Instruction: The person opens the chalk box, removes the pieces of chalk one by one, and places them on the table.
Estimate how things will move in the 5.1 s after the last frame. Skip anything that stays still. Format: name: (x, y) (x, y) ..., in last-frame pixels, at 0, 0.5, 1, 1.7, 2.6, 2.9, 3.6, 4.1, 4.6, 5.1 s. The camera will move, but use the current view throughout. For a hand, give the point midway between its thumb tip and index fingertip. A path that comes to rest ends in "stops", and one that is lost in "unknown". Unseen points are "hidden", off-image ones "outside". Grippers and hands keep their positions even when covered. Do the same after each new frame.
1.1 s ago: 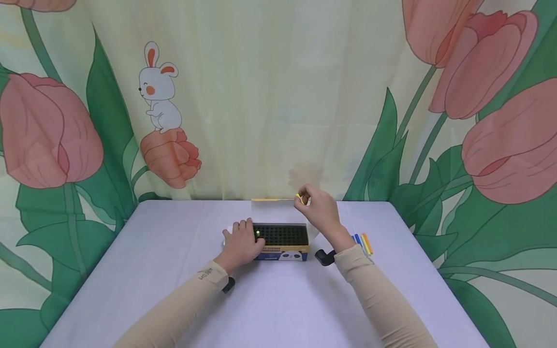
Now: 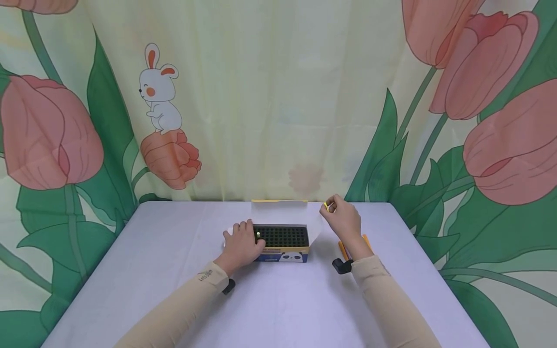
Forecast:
yellow chalk stick: (326, 207) (335, 227) (338, 239) (339, 248) stops
right hand: (329, 207) (337, 215) (341, 227) (342, 243) (344, 231) (338, 217) (313, 201) (291, 210) (275, 221) (266, 232)

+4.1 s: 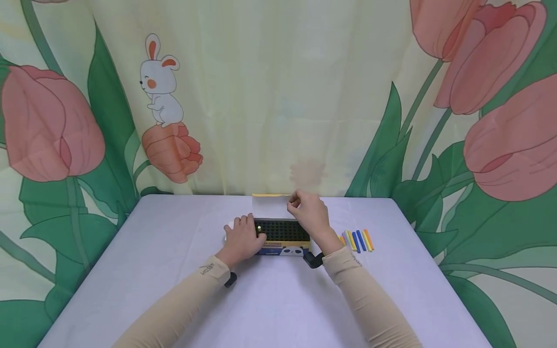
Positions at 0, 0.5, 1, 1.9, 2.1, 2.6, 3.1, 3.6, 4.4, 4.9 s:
yellow chalk stick: (259, 229) (259, 229) (259, 229) (259, 229) (259, 229) (259, 227) (259, 225) (258, 219) (278, 200) (304, 192)
right hand: (293, 205) (277, 216) (267, 227) (262, 230) (262, 230) (262, 229) (262, 224) (262, 216) (283, 195) (309, 182)

